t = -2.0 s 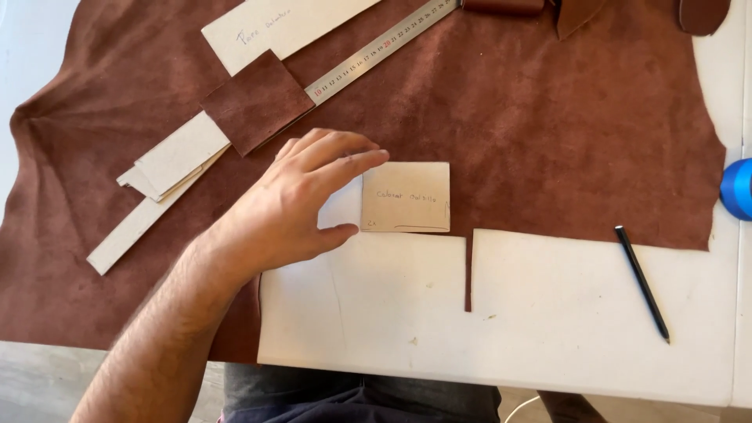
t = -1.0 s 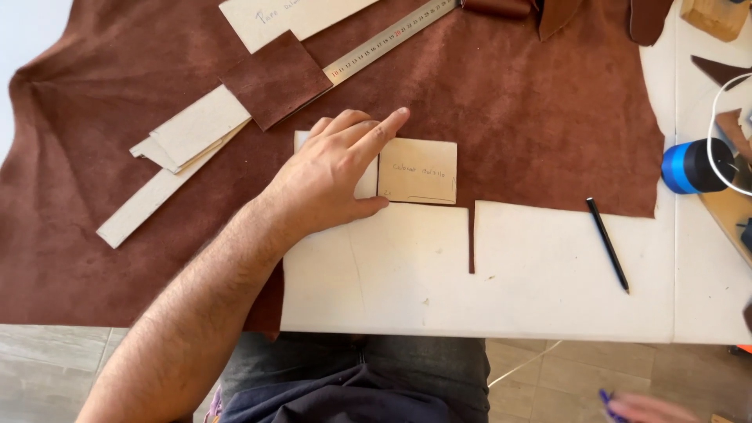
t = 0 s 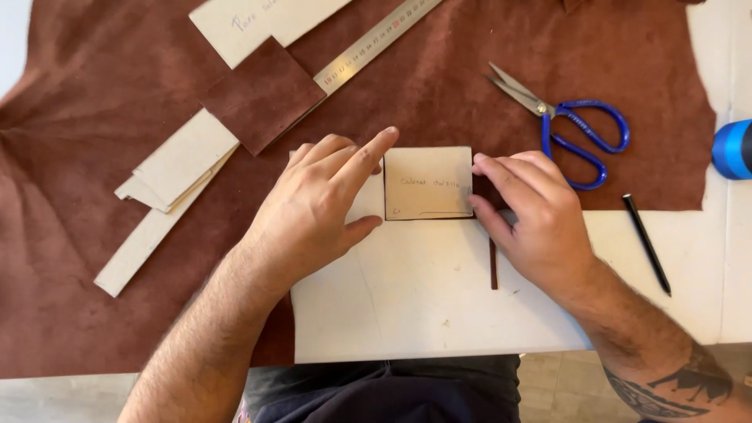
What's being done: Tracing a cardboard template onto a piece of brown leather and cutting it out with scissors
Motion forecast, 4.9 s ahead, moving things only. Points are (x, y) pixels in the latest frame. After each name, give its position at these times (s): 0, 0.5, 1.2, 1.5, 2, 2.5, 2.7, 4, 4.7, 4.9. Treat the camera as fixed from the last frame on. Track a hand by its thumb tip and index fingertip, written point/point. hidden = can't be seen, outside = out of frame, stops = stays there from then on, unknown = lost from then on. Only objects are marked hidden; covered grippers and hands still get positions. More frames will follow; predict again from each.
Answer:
left hand: (371, 226)/(389, 133) (375, 217)/(395, 144) (368, 215)/(391, 156) (357, 196)/(373, 166) (351, 191)/(374, 168) (382, 202)/(394, 173) (384, 211)/(392, 185) (364, 178)/(373, 183) (382, 198)/(373, 187) (366, 181)/(374, 164)
right hand: (467, 194)/(477, 161) (472, 186)/(473, 147) (462, 214)/(468, 150) (461, 216)/(469, 151) (459, 215)/(467, 152) (462, 215)/(468, 151) (474, 211)/(471, 152) stops

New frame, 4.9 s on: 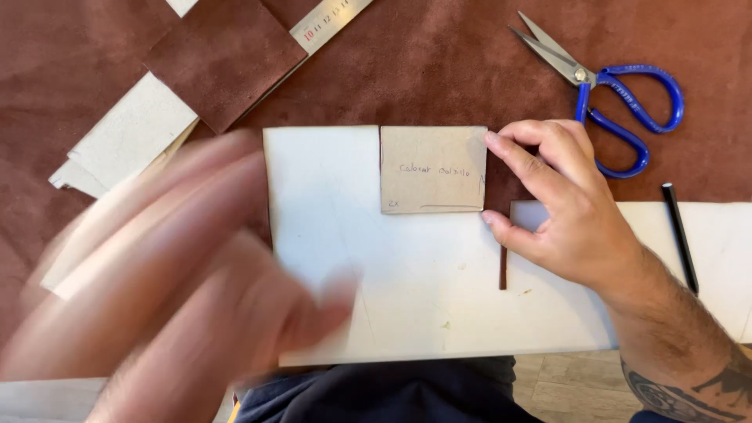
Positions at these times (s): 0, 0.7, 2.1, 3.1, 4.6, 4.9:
black pen: (680, 239) (680, 239) (680, 239) (680, 239) (680, 239) (717, 242)
left hand: (351, 186)/(361, 162) (328, 200)/(347, 206) (383, 226)/(375, 157) (382, 225)/(353, 173) (397, 209)/(398, 215) (401, 209)/(398, 217)
right hand: (485, 209)/(489, 138) (483, 212)/(491, 144) (481, 208)/(489, 143) (477, 208)/(489, 143) (680, 250)/(703, 226) (710, 258)/(713, 240)

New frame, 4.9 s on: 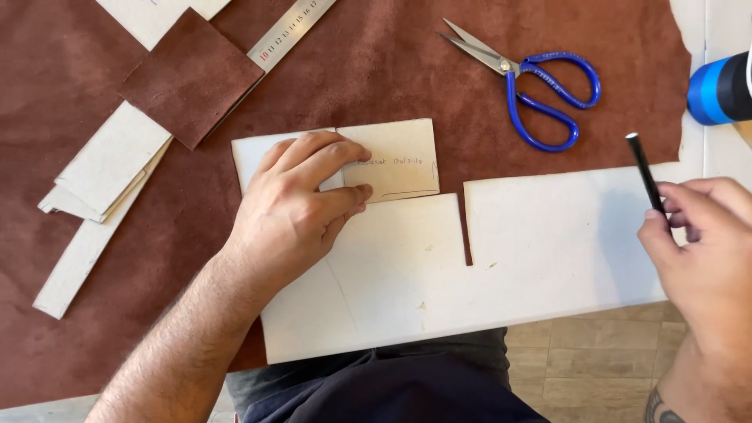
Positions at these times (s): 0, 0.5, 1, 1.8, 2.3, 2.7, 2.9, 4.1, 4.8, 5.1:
black pen: (652, 192) (532, 177) (516, 191) (512, 198) (508, 201) (494, 209) (480, 214) (529, 208) (548, 153) (527, 170)
left hand: (364, 190)/(361, 197) (355, 182)/(364, 190) (351, 177)/(364, 191) (353, 180)/(363, 193) (360, 180)/(362, 193) (357, 178)/(364, 192) (357, 178)/(363, 192) (334, 181)/(364, 187) (366, 167)/(359, 194) (378, 167)/(390, 179)
right hand: (651, 208)/(650, 191) (471, 188)/(476, 184) (458, 191)/(470, 193) (455, 194)/(467, 195) (455, 194)/(466, 194) (443, 202)/(454, 199) (433, 209)/(444, 203) (477, 195)/(479, 191) (485, 169)/(490, 173) (464, 183)/(471, 185)

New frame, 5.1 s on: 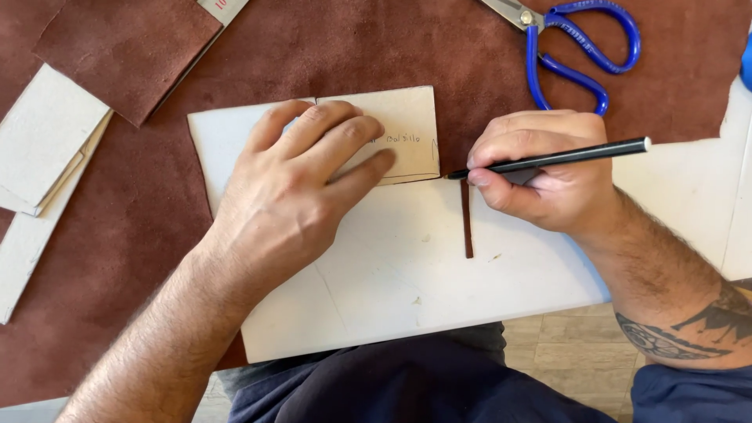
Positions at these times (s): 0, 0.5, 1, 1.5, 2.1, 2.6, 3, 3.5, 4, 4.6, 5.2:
small rectangular cardboard template: (380, 136) (378, 136) (379, 138) (381, 140) (380, 141) (381, 141) (381, 141) (382, 141) (385, 143) (382, 146) (190, 47)
black pen: (548, 160) (534, 163) (524, 149) (508, 53) (519, 23) (545, 39) (524, 49) (463, 59) (373, 63) (593, 186) (637, 191)
left hand: (360, 151)/(376, 166) (379, 163)/(399, 161) (369, 168)/(399, 162) (369, 174)/(392, 161) (384, 172)/(394, 155) (382, 174)/(394, 156) (382, 173)/(391, 156) (379, 175)/(384, 156) (358, 176)/(375, 157) (383, 201)/(375, 114) (105, 63)/(80, 19)
right hand: (466, 170)/(474, 172) (456, 172)/(470, 177) (452, 167)/(465, 170) (440, 95)/(452, 102) (444, 55)/(454, 67) (456, 53)/(467, 68) (445, 60)/(462, 75) (384, 74)/(399, 82) (305, 83)/(323, 85) (584, 229)/(614, 201) (584, 94)/(614, 16)

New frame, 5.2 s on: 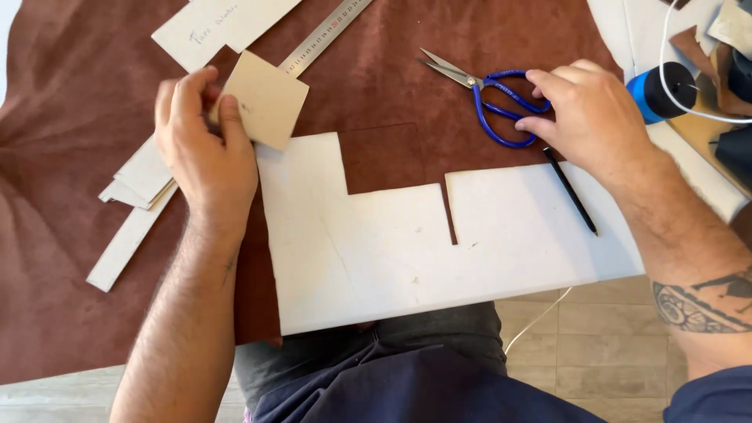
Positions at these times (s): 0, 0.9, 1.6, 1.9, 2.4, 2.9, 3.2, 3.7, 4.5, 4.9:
blue-handled scissors: (483, 87) (557, 215) (512, 263) (481, 258) (454, 217) (453, 206) stops
left hand: (226, 101)/(219, 78) (349, 176)/(341, 166) (378, 174)/(374, 182) (408, 177)/(395, 188) (408, 171)/(399, 181) (410, 170)/(400, 178) stops
right hand: (521, 124)/(529, 75) (573, 292)/(531, 217) (525, 286)/(484, 283) (493, 259)/(462, 286) (456, 214)/(444, 260) (450, 204)/(441, 251) (447, 204)/(441, 251) (444, 212)/(439, 254) stops

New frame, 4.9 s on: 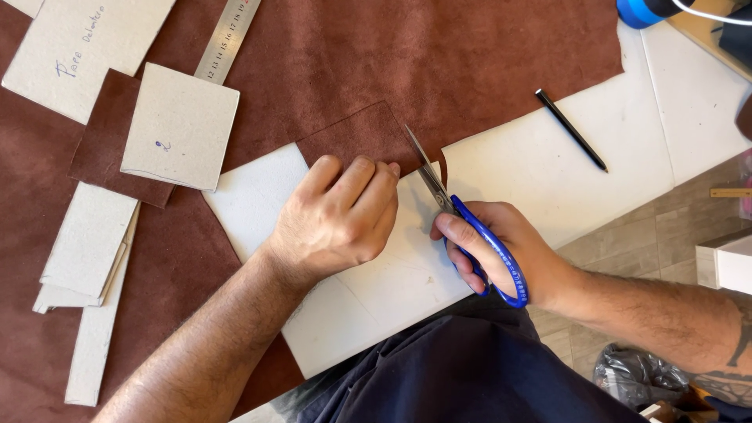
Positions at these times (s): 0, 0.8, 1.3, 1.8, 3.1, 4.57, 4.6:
blue-handled scissors: (450, 207) (450, 209) (451, 204) (447, 191) (440, 182) (483, 164) (486, 152)
right hand: (440, 217)/(445, 257) (437, 218)/(458, 272) (438, 212)/(448, 261) (431, 200)/(452, 252) (426, 190)/(432, 236) (472, 179)/(477, 211) (479, 173)/(478, 200)

